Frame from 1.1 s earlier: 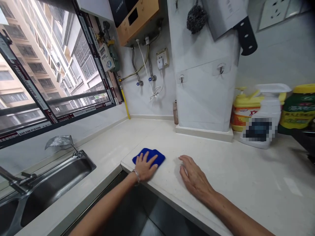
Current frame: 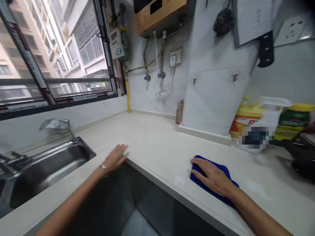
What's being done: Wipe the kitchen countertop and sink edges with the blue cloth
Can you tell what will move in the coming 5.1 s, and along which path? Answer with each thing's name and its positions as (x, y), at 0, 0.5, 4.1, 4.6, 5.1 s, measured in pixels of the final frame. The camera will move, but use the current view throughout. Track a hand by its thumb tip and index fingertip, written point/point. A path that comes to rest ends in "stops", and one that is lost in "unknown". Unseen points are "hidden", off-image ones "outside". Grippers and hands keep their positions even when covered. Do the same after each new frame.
blue cloth: (213, 179) (213, 187) (227, 155) (219, 158) (233, 188)
left hand: (128, 156)/(129, 147) (108, 164)/(108, 152) unknown
right hand: (193, 172)/(191, 163) (198, 178)/(202, 170) (218, 146)/(219, 144) (206, 152)/(208, 147) (216, 181)/(211, 168)

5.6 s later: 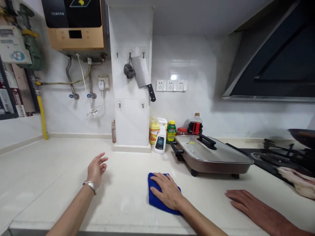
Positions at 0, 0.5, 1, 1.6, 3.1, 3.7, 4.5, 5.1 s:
blue cloth: (163, 193) (157, 177) (150, 165) (148, 179) (144, 162) (147, 163) (141, 155) (118, 151)
left hand: (103, 160)/(104, 156) (112, 165)/(117, 164) (112, 169)/(116, 169) stops
right hand: (152, 189)/(150, 180) (148, 171)/(149, 166) (145, 159)/(147, 156) (141, 180)/(141, 172) (140, 156)/(141, 149) (145, 156)/(149, 156) (140, 153)/(141, 148) (118, 149)/(118, 147)

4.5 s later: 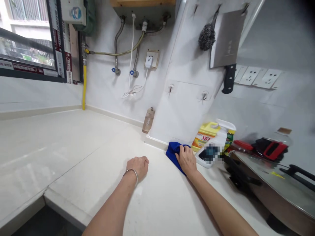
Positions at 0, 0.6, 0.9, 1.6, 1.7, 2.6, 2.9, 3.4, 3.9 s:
blue cloth: (178, 155) (150, 142) (163, 150) (182, 156) (172, 152) (158, 157) (172, 179) (199, 200) (189, 203)
left hand: (144, 162)/(148, 164) (143, 163)/(148, 164) (143, 161)/(147, 163) (144, 162)/(148, 164) (144, 162)/(147, 164) (144, 161)/(144, 157) (159, 175)/(156, 157) (193, 183)/(188, 177) (169, 196)/(180, 192)
right hand: (177, 153)/(179, 147) (150, 139)/(150, 136) (165, 144)/(164, 142) (185, 153)/(183, 150) (175, 149)/(173, 147) (157, 153)/(160, 146) (172, 168)/(173, 164) (203, 184)/(201, 180) (209, 217)/(197, 208)

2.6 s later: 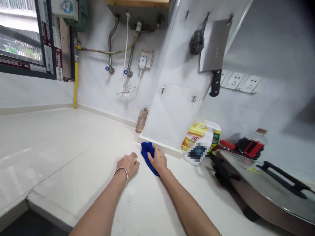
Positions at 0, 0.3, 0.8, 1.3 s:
blue cloth: (150, 157) (163, 178) (185, 196) (176, 199)
left hand: (135, 161)/(136, 157) (150, 174)/(147, 156) (180, 181)/(177, 175) (158, 194)/(168, 189)
right hand: (150, 153)/(153, 146) (162, 167)/(164, 163) (189, 181)/(187, 177) (193, 211)/(183, 204)

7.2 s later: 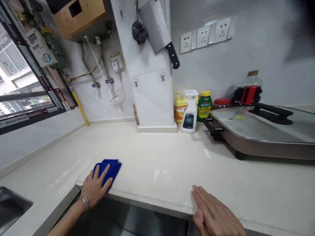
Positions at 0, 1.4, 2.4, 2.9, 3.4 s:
blue cloth: hidden (143, 145) (171, 181) (171, 190) (189, 213)
right hand: (201, 209)/(193, 190) (232, 223)/(219, 205) (197, 192)/(192, 175) (175, 184)/(174, 181) (194, 224)/(184, 200)

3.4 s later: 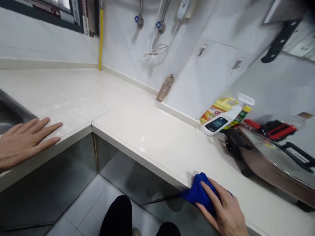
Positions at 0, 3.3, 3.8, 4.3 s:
blue cloth: (203, 193) (170, 126) (171, 144) (171, 152)
right hand: (198, 200)/(201, 183) (170, 121)/(173, 117) (162, 148)/(164, 134) (161, 158)/(162, 142)

